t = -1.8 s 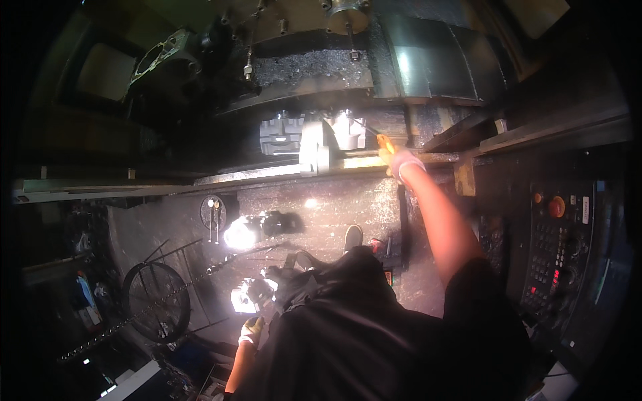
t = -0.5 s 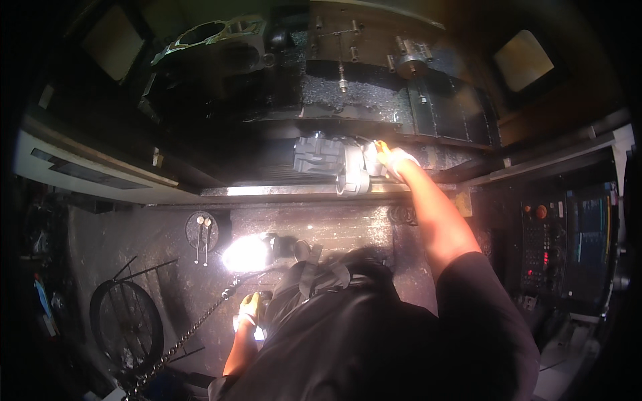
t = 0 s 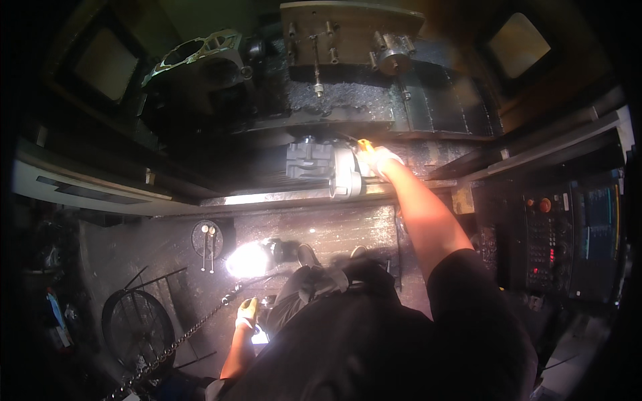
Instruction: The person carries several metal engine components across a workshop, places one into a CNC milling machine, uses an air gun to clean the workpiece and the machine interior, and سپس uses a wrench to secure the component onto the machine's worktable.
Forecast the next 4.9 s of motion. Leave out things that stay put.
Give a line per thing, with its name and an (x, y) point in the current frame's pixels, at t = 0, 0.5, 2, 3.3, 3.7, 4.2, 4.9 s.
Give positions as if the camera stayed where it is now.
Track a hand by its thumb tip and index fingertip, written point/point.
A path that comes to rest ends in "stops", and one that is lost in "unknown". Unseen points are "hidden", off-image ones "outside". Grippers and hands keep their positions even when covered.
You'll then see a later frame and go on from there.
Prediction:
orange air gun with long nozzle: (365, 146) (418, 177) (402, 186) (454, 221) (521, 158) (505, 159) (505, 159)
left hand: (256, 299)/(257, 300) (278, 314)/(273, 314) (288, 219)/(283, 222) (300, 217)/(297, 222) (321, 194)/(313, 198) (345, 203)/(336, 185) (333, 141)/(337, 162)
right hand: (360, 157)/(368, 164) (413, 184)/(415, 191) (398, 194)/(397, 190) (440, 224)/(439, 217) (505, 154)/(505, 163) (408, 299)/(405, 302) (385, 297)/(377, 304)

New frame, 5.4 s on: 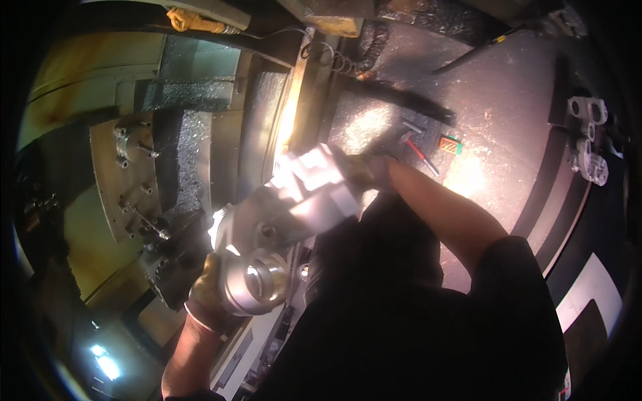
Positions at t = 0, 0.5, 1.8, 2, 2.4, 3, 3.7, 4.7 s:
orange air gun with long nozzle: (193, 21) (193, 21) (193, 21) (193, 21) (193, 21) (193, 21) (254, 205) (181, 120)
grey cast metal engine housing: (281, 221) (357, 195) (366, 113) (366, 111) (369, 121) stops
left hand: (214, 253)/(249, 246) (310, 201)/(318, 204) (317, 284)/(325, 288) (320, 281)/(326, 285) (320, 275)/(324, 274) (272, 258)/(277, 257) (211, 226)/(221, 216) (378, 300)/(384, 296)
right hand: (328, 167)/(319, 170) (426, 187)/(423, 180) (398, 114)/(397, 118) (400, 115)/(400, 121) (411, 103)/(416, 109) (249, 18)/(268, 15) (259, 218)/(233, 198) (167, 200)/(188, 180)

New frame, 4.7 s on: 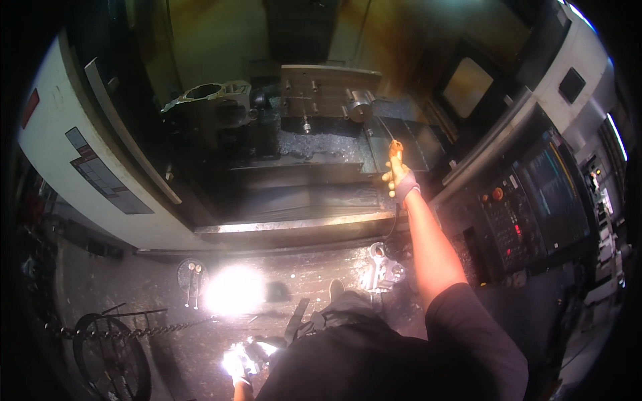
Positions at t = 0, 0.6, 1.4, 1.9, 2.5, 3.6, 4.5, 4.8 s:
orange air gun with long nozzle: (395, 152) (397, 174) (391, 242) (375, 207) (332, 150) (363, 167) (374, 290) (370, 282)
left hand: (239, 349)/(243, 353) (236, 346)/(240, 349) (259, 362)/(261, 365) (262, 361)/(262, 361) (261, 371)/(265, 375) (261, 356)/(262, 357) (275, 381)/(278, 385) (288, 394)/(293, 398)
right hand: (397, 156)/(390, 165) (405, 177)/(391, 183) (394, 245)/(392, 245) (377, 220)/(376, 217) (328, 163)/(332, 174) (366, 177)/(361, 184) (367, 291)/(376, 292) (361, 287)/(370, 284)

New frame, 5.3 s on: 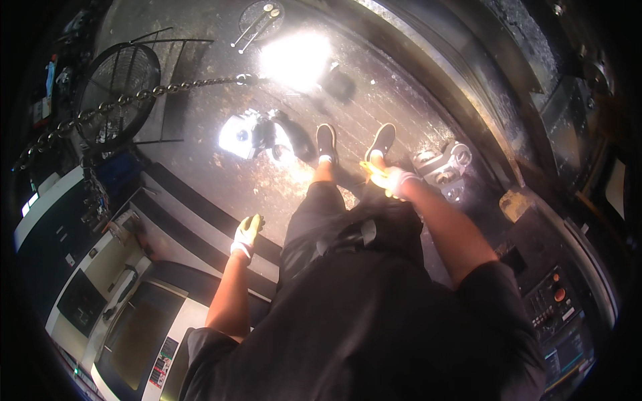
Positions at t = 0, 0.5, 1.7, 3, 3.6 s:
orange air gun with long nozzle: (373, 168) (454, 176) (541, 223) (541, 223) (578, 230)
left hand: (258, 217)/(262, 219) (261, 205)/(264, 208) (258, 135)/(253, 137) (293, 132)/(286, 131) (299, 131)/(296, 136)
right hand: (376, 180)/(380, 176) (446, 186)/(454, 185) (529, 223)/(531, 214) (530, 220)/(527, 216) (572, 220)/(580, 218)

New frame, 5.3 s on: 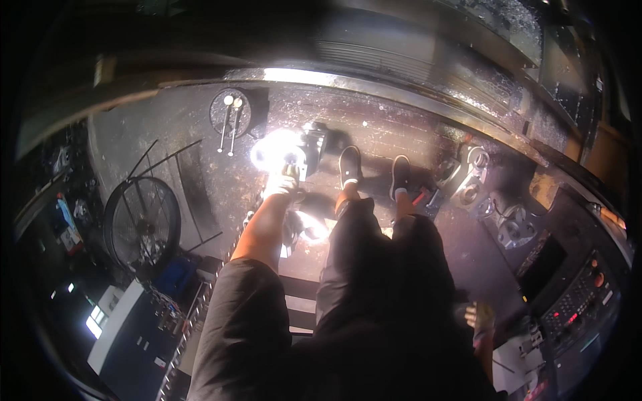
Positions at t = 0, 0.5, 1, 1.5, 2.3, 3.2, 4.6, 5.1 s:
orange air gun with long nozzle: hidden hidden (609, 217) (609, 217) (609, 217) (537, 217) (543, 170) (548, 193)
grey cast metal engine housing: (289, 152) (290, 148) (311, 139) (354, 152) (442, 113) (415, 105) (482, 112) (441, 106)
left hand: (303, 194)/(293, 165) (290, 170)/(289, 166) (306, 173)/(302, 168) (305, 154)/(307, 142) (433, 57)/(436, 74) (427, 67)/(416, 63) (516, 97)/(493, 73) (453, 72)/(440, 51)
right hand: (480, 298)/(472, 298) (440, 328)/(435, 329) (432, 312)/(426, 312) (442, 260)/(436, 258) (555, 180)/(550, 177) (536, 219)/(538, 207) (533, 181)/(523, 182) (540, 201)/(528, 204)

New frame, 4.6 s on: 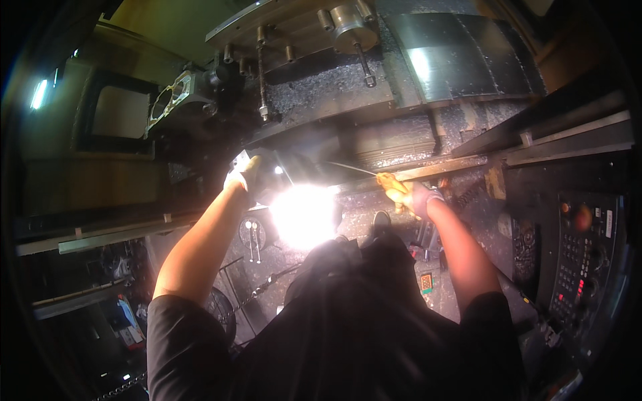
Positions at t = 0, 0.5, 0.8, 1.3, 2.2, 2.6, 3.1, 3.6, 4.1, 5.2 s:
orange air gun with long nozzle: (391, 184) (406, 197) (393, 188) (430, 216) (513, 170) (522, 136) (518, 141) (514, 147) stops
grey cast metal engine housing: (293, 192) (290, 199) (289, 197) (290, 198) (291, 196) (277, 203) (261, 195) (246, 179) (243, 175) (290, 185)
left hand: (284, 179)/(290, 170) (270, 186)/(274, 176) (270, 183)/(275, 173) (273, 178)/(281, 171) (263, 169)/(276, 170) (266, 171)/(272, 166) (263, 190)/(253, 177) (260, 218)/(260, 204) (249, 200)/(254, 198) (300, 172)/(313, 190)
right hand: (384, 199)/(391, 203) (404, 208)/(411, 216) (390, 204)/(393, 213) (430, 230)/(433, 228) (513, 160)/(514, 150) (519, 145)/(517, 156) (262, 183)/(265, 183) (247, 164)/(250, 174) (237, 186)/(249, 193) (298, 217)/(300, 208)

